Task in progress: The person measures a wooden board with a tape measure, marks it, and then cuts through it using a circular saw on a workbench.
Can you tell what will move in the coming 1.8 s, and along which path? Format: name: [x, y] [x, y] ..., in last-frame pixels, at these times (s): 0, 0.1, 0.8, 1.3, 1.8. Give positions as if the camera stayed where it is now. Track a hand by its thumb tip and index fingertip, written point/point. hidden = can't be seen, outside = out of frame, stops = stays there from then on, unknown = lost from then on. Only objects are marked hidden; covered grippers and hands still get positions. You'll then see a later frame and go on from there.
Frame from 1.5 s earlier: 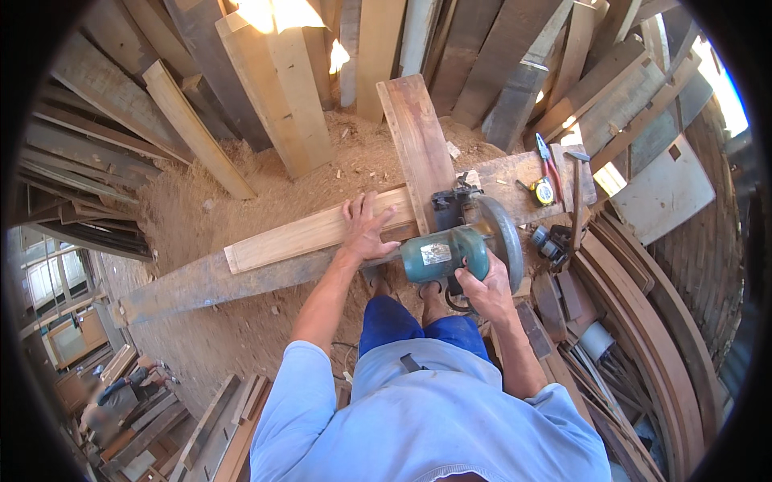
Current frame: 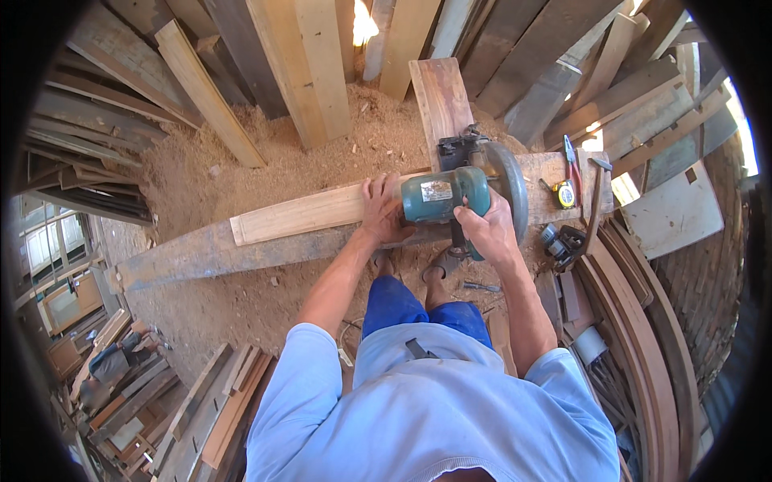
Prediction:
teal circular saw: [464, 193] [461, 190] [463, 157] [539, 293] [511, 304]
short reddish-brown guide board: [445, 127] [445, 127] [445, 127] [445, 127] [450, 153]
left hand: [409, 228]/[410, 183] [407, 227]/[407, 181] [402, 226]/[410, 189] [387, 227]/[406, 200] [379, 224]/[395, 196]
right hand: [460, 210]/[462, 203] [456, 209]/[460, 202] [450, 162]/[457, 150] [530, 314]/[535, 297] [506, 301]/[514, 298]

